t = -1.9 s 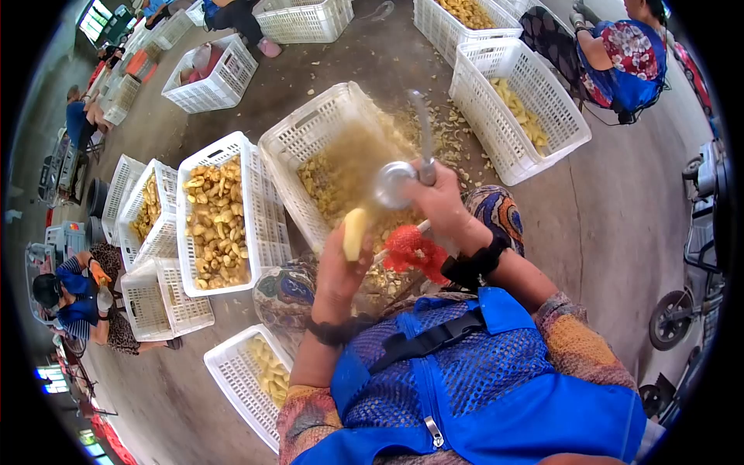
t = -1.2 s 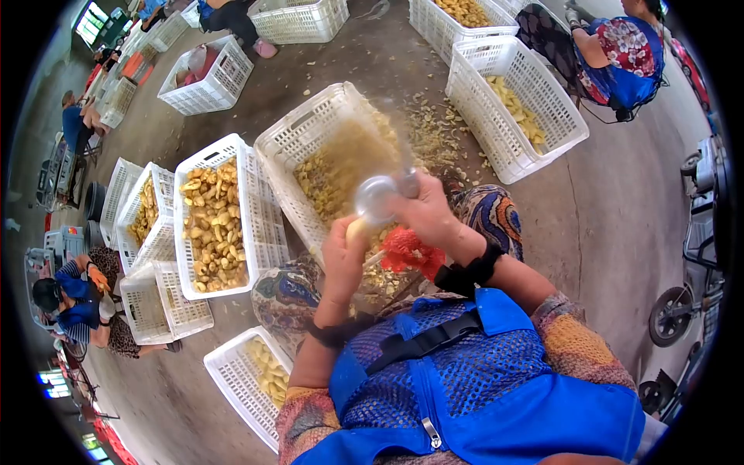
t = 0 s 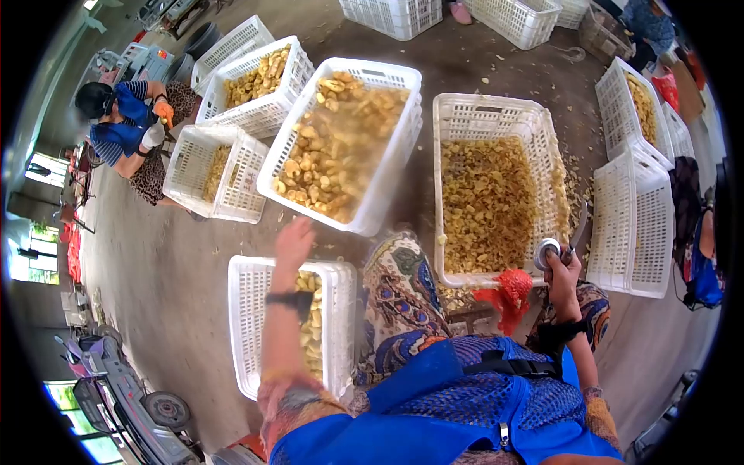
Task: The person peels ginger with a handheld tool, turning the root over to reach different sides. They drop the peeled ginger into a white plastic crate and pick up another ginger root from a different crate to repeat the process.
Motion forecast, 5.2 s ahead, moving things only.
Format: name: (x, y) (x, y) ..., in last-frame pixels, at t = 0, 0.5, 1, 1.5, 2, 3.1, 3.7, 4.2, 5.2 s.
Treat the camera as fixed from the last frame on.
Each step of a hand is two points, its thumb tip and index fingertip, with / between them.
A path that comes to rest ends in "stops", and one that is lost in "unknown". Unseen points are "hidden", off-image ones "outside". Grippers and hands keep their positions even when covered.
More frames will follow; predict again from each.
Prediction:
metal peeling tool with round head and curved blade: (556, 251) (558, 252) (588, 279) (543, 285) (569, 277) (572, 260) (583, 276) (598, 265) (547, 286)
knobby ginger root: hidden (324, 180) (504, 244) (538, 254) (528, 284) (533, 277) (533, 273) (543, 272) (532, 267)
left hand: (313, 235)/(309, 224) (336, 179)/(335, 179) (505, 224)/(513, 228) (532, 247)/(540, 248) (536, 255)/(542, 260) (540, 257)/(543, 269) (536, 260)/(544, 268) (547, 260)/(555, 256) (537, 281)/(535, 271)
right hand: (550, 252)/(551, 248) (553, 254)/(553, 249) (581, 281)/(589, 269) (557, 293)/(561, 290) (567, 276)/(572, 269) (568, 264)/(573, 254) (577, 276)/(583, 267) (597, 261)/(601, 255) (559, 294)/(566, 292)

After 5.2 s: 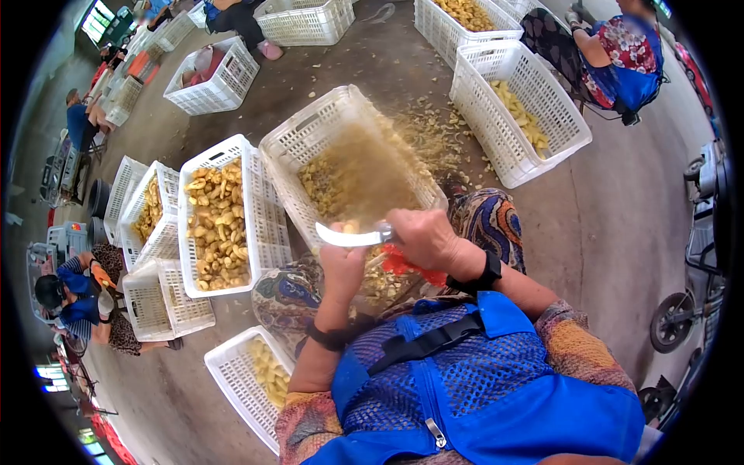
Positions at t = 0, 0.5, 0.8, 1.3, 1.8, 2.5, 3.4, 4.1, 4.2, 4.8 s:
metal peeling tool with round head and curved blade: (372, 236) (403, 210) (383, 230) (380, 229) (404, 197) (423, 170) (403, 195) (395, 214) (388, 222) (403, 200)
knobby ginger root: (350, 230) (346, 238) (358, 231) (361, 232) (364, 249) (364, 256) (355, 239) (368, 238) (369, 245) (371, 245)
left hand: (365, 237)/(357, 231) (366, 238)/(362, 235) (355, 237)/(355, 220) (356, 240)/(357, 217) (352, 258)/(356, 228) (363, 268)/(361, 234) (348, 249)/(354, 217) (375, 250)/(370, 227) (379, 250)/(373, 226) (369, 252)/(374, 228)
right hand: (395, 233)/(399, 227) (402, 213)/(413, 208) (394, 233)/(401, 223) (396, 233)/(401, 223) (409, 201)/(415, 197) (402, 180)/(410, 167) (401, 201)/(404, 187) (390, 222)/(391, 205) (389, 226)/(388, 209) (393, 210)/(399, 193)

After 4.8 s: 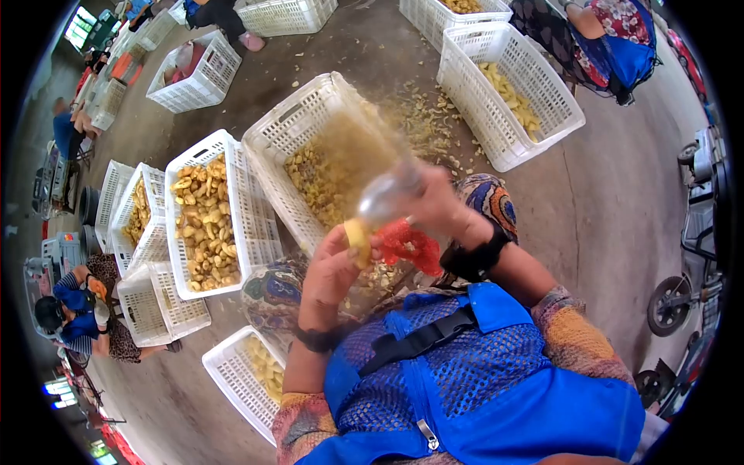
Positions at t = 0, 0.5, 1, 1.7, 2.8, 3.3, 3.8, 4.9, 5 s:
metal peeling tool with round head and curved blade: (389, 192) (379, 211) (406, 163) (399, 194) (374, 208) (391, 197) (393, 184) (377, 193) (387, 185)
knobby ginger root: (357, 241) (357, 244) (352, 229) (333, 239) (337, 232) (353, 231) (363, 229) (343, 217) (347, 217)
left hand: (355, 248)/(360, 222) (350, 240)/(359, 215) (337, 234)/(350, 215) (319, 241)/(326, 224) (356, 247)/(351, 224) (349, 239)/(358, 228) (358, 236)/(358, 221) (337, 223)/(343, 219) (335, 225)/(341, 223)
right hand: (378, 204)/(385, 184) (378, 213)/(378, 195) (398, 168)/(410, 157) (395, 197)/(404, 189) (366, 212)/(361, 212) (382, 200)/(380, 196) (389, 186)/(392, 178) (373, 198)/(378, 187) (382, 192)/(388, 181)

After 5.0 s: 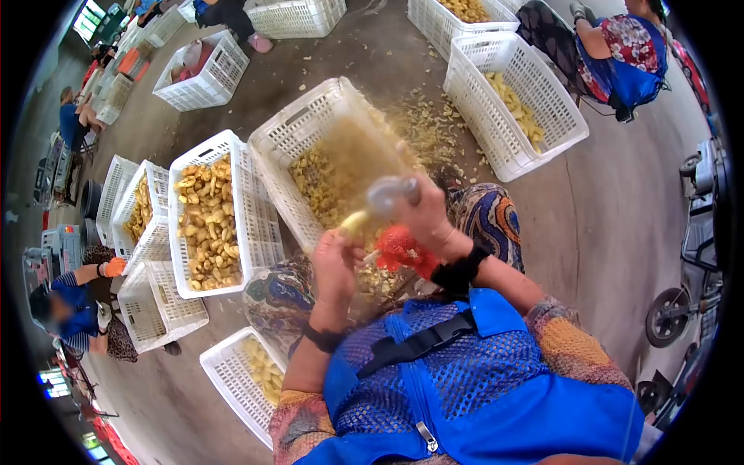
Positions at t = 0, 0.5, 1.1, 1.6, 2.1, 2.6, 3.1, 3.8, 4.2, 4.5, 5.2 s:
metal peeling tool with round head and curved blade: (394, 193) (389, 198) (388, 211) (483, 135) (384, 219) (387, 205) (395, 197) (420, 175) (384, 203) (401, 192) (394, 194)
knobby ginger root: (353, 223) (363, 232) (364, 241) (337, 233) (357, 237) (364, 244) (376, 242) (367, 231) (366, 231) (367, 233) (358, 231)
left hand: (341, 230)/(347, 229) (349, 230)/(362, 225) (354, 234)/(365, 219) (327, 231)/(337, 216) (344, 225)/(355, 213) (350, 233)/(371, 231) (366, 238)/(381, 228) (351, 229)/(366, 219) (352, 232)/(364, 222) (353, 236)/(365, 224) (334, 232)/(353, 222)
right hand: (389, 199)/(395, 188) (384, 202)/(388, 195) (383, 214)/(387, 200) (473, 141)/(474, 131) (383, 223)/(386, 207) (384, 211)/(383, 201) (392, 205)/(391, 196) (414, 181)/(427, 171) (396, 203)/(405, 191) (401, 189)/(413, 180) (391, 198)/(404, 188)

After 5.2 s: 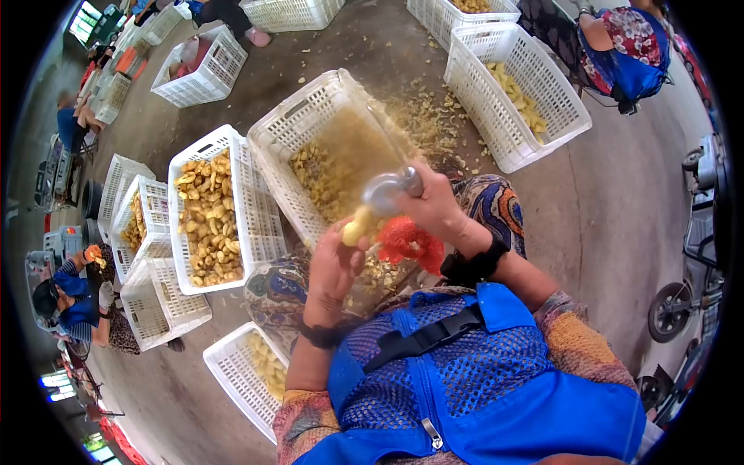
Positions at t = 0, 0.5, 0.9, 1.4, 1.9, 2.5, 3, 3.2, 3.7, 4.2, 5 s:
metal peeling tool with round head and curved blade: (394, 188) (386, 202) (414, 169) (376, 220) (413, 192) (375, 235) (380, 233) (402, 188) (384, 203) (379, 206) (396, 204)
knobby ginger root: (358, 226) (362, 229) (352, 234) (342, 233) (334, 232) (339, 221) (335, 220) (309, 235) hidden hidden hidden
curved ginger root: hidden hidden hidden hidden hidden hidden hidden hidden hidden (225, 248) (311, 241)
left hand: (334, 227)/(353, 216) (354, 228)/(363, 222) (338, 226)/(354, 217) (350, 229)/(349, 225) (334, 233)/(338, 227) (341, 235)/(341, 216) (335, 233)/(334, 219) (306, 252)/(306, 234) (227, 330)/(218, 318) (236, 246)/(233, 241) (322, 257)/(319, 237)
right hand: (391, 192)/(404, 182) (383, 202)/(395, 191) (403, 168)/(413, 164) (391, 225)/(398, 215) (418, 199)/(425, 192) (389, 238)/(395, 228) (384, 240)/(384, 228) (397, 193)/(395, 193) (379, 207)/(381, 206) (373, 210)/(375, 210) (390, 213)/(390, 211)

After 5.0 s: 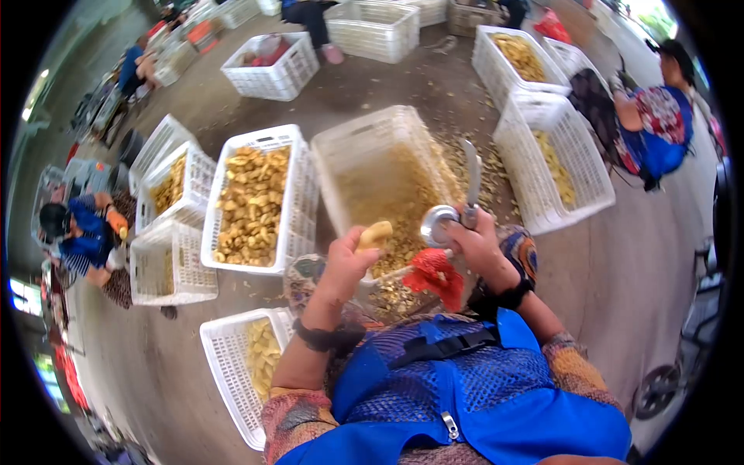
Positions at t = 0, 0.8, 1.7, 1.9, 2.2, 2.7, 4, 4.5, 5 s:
metal peeling tool with round head and curved blade: (452, 221) (437, 229) (435, 228) (445, 220) (441, 226) (442, 224) (443, 226) (454, 224) (427, 237)
curved ginger root: (374, 235) (402, 245) (412, 252) (414, 248) (403, 245) (414, 250) (412, 252) (407, 241) (390, 239)
left hand: (381, 250)/(381, 235) (408, 256)/(407, 243) (409, 256)/(411, 243) (406, 255)/(408, 241) (409, 254)/(405, 240) (426, 258)/(422, 236) (421, 258)/(418, 248) (407, 248)/(409, 236) (399, 246)/(392, 236)
right hand: (446, 226)/(445, 226) (439, 230)/(441, 223) (434, 230)/(434, 220) (442, 225)/(441, 217) (438, 228)/(440, 217) (439, 228)/(441, 223) (442, 229)/(445, 225) (451, 226)/(453, 224) (436, 246)/(441, 241)

